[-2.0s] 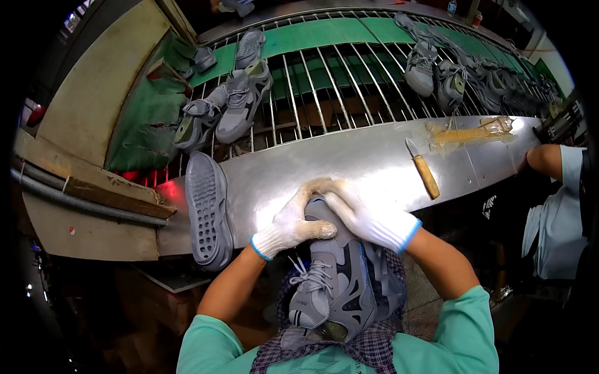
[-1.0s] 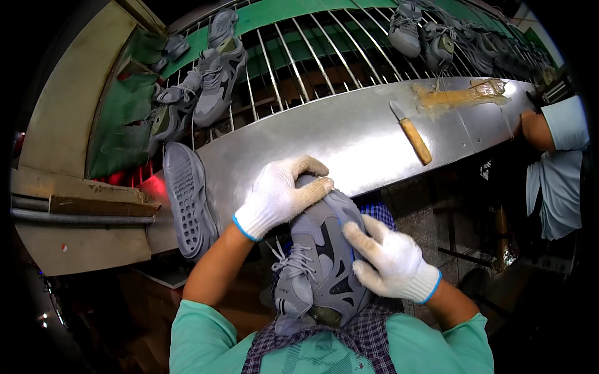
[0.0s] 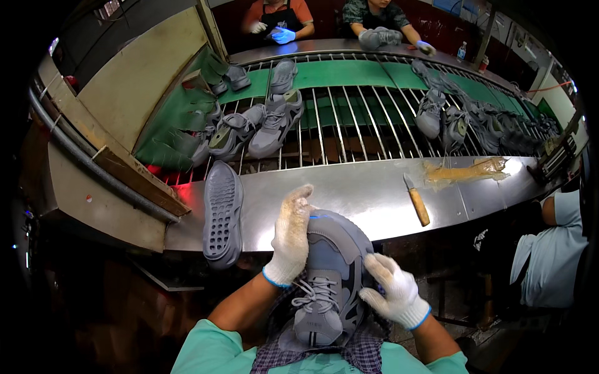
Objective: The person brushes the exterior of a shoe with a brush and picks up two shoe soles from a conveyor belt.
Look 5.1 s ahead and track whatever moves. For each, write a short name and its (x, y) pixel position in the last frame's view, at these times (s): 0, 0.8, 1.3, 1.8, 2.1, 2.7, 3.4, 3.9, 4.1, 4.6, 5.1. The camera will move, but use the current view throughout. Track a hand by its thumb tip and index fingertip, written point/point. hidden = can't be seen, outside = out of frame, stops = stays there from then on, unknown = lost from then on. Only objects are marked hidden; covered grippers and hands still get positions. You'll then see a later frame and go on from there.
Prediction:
gray laced shoe upper: (325, 276) (332, 265) (347, 275) (346, 275) (363, 265) (362, 263) (364, 242) (368, 178) (370, 177) (365, 174) (311, 140)
gray rubber shoe sole: (360, 252) (359, 246) (382, 285) (375, 312) (380, 308) (380, 294) (421, 228) (400, 142) (398, 148) (386, 144) (343, 138)
left hand: (302, 204)/(309, 189) (310, 267)/(315, 235) (334, 299)/(331, 257) (346, 245)/(345, 241) (362, 330)/(351, 302) (364, 314)/(346, 295) (364, 280)/(349, 193) (379, 226)/(362, 179) (383, 222)/(371, 166) (374, 203)/(358, 150) (321, 139)/(284, 105)
right hand: (361, 291)/(367, 255) (432, 258)/(390, 244) (365, 271)/(364, 250) (394, 320)/(380, 295) (370, 324)/(382, 289) (369, 318)/(386, 280) (369, 231)/(368, 211) (393, 125)/(384, 122) (390, 129)/(383, 124) (371, 125)/(373, 118) (327, 116)/(344, 84)

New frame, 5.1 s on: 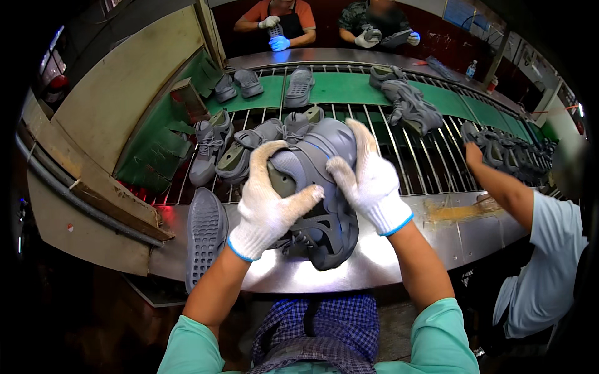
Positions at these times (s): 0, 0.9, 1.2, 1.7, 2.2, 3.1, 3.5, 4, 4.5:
gray laced shoe upper: (307, 192) (304, 181) (311, 185) (350, 200) (358, 275) (342, 295) (336, 292) (325, 288) (316, 285)
gray rubber shoe sole: (344, 192) (337, 175) (340, 177) (382, 163) (392, 247) (374, 279) (367, 274) (356, 271) (348, 267)
left hand: (319, 193)/(280, 145) (309, 176)/(269, 140) (314, 178)/(271, 139) (364, 240)/(329, 179) (394, 320)/(409, 297) (368, 359)/(376, 354) (357, 357)/(369, 351) (348, 349)/(358, 343) (331, 351)/(346, 346)
right hand: (328, 164)/(353, 123) (326, 193)/(344, 165) (329, 159)/(351, 131) (384, 174)/(393, 143) (431, 273)/(443, 240) (380, 324)/(403, 293) (373, 308)/(389, 283) (365, 280)/(366, 269) (354, 285)/(361, 261)

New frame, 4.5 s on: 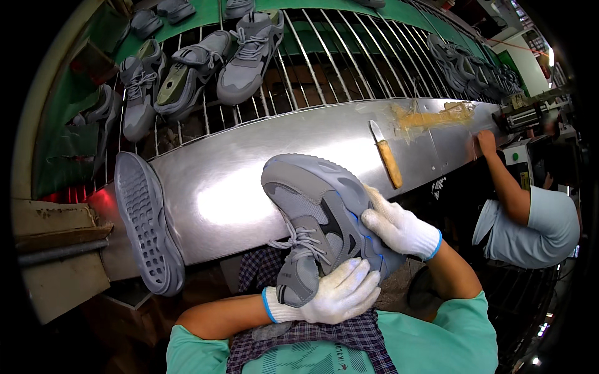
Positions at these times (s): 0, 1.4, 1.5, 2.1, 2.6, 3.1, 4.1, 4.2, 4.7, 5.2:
gray laced shoe upper: (314, 224) (295, 219) (295, 217) (291, 222) (272, 215) (258, 219) hidden hidden hidden hidden
gray rubber shoe sole: (348, 192) (330, 196) (328, 191) (316, 186) (321, 207) (314, 216) (408, 62) stops
gray laced shoe upper: (250, 58) (250, 58) (250, 58) (250, 58) (250, 58) (250, 58) (260, 59) (253, 62) (255, 55) (243, 265)
left hand: (357, 299)/(374, 289) (345, 285)/(355, 278) (349, 283)/(360, 275) (349, 281)/(358, 271) (326, 271)/(337, 264) (278, 279)/(283, 270) (232, 223)/(221, 209) (230, 224)/(218, 209) (239, 213)/(222, 198) (233, 271)/(202, 229)
right hand: (364, 212)/(359, 181) (354, 245)/(370, 212) (356, 239)/(371, 207) (332, 208)/(329, 182) (225, 163)/(227, 146) (336, 221)/(307, 210) (249, 23)/(263, 19) (237, 33)/(253, 30) (269, 66)/(286, 54) (314, 266)/(312, 238)

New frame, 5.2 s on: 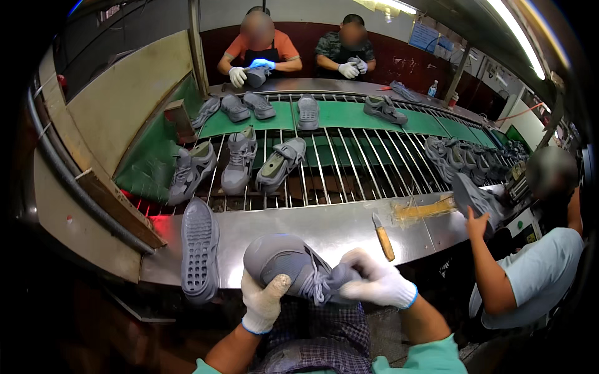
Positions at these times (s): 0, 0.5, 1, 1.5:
gray laced shoe upper: (298, 271) (333, 302) (353, 292) (347, 322)
gray rubber shoe sole: (199, 250) (199, 250) (283, 279) (317, 298)
left hand: (287, 279)/(271, 251) (202, 203)/(185, 183) (272, 244)/(274, 221) (318, 273)/(329, 258)
right hand: (345, 281)/(345, 268) (349, 302)/(337, 298) (371, 282)/(352, 277) (365, 311)/(340, 307)

